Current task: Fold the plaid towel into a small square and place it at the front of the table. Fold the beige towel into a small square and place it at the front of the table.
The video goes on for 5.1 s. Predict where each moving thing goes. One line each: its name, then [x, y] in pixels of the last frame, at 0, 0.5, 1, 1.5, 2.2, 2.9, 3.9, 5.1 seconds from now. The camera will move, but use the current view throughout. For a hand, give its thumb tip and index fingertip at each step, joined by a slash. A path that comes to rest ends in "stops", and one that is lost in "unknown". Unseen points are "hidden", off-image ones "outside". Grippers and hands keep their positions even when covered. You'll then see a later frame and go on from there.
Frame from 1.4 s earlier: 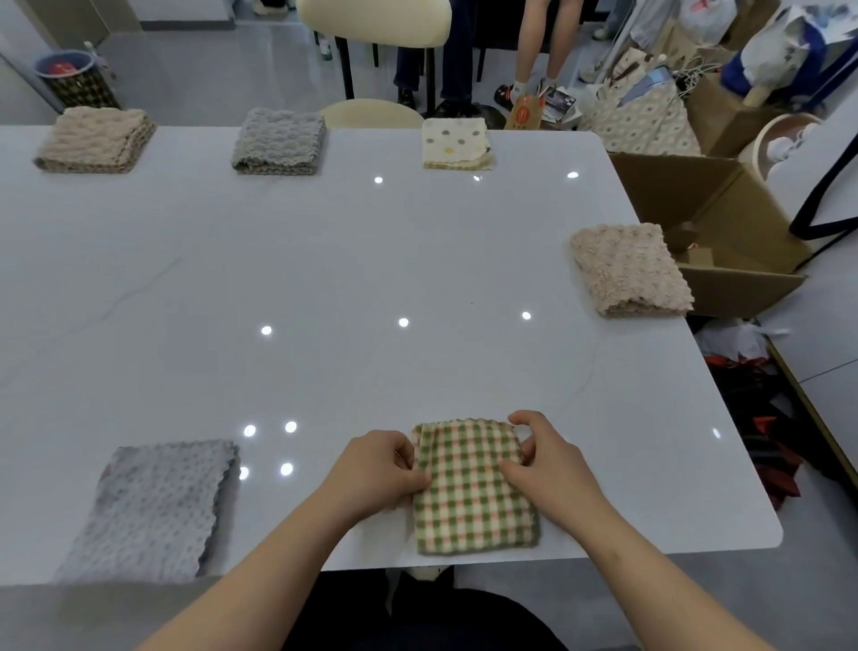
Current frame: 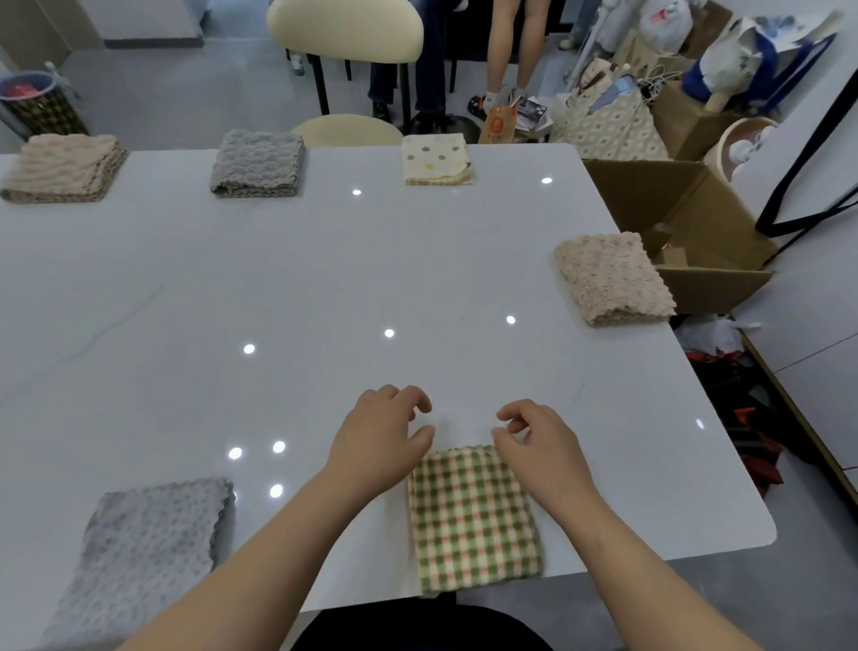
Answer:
beige textured towel: [614, 278] [614, 278] [614, 278] [614, 278] [614, 278] [621, 292] [610, 298] [619, 288]
left hand: [430, 410]/[432, 389] [512, 389]/[512, 372] [639, 391]/[624, 376] [658, 357]/[639, 346] [631, 318]/[603, 318] [591, 295]/[582, 287] [601, 318]/[569, 332] [617, 296]/[573, 295]
right hand: [497, 422]/[492, 409] [562, 393]/[555, 384] [682, 382]/[668, 378] [686, 366]/[677, 364] [667, 269]/[663, 267] [631, 262]/[601, 259] [609, 262]/[582, 258] [606, 256]/[584, 251]

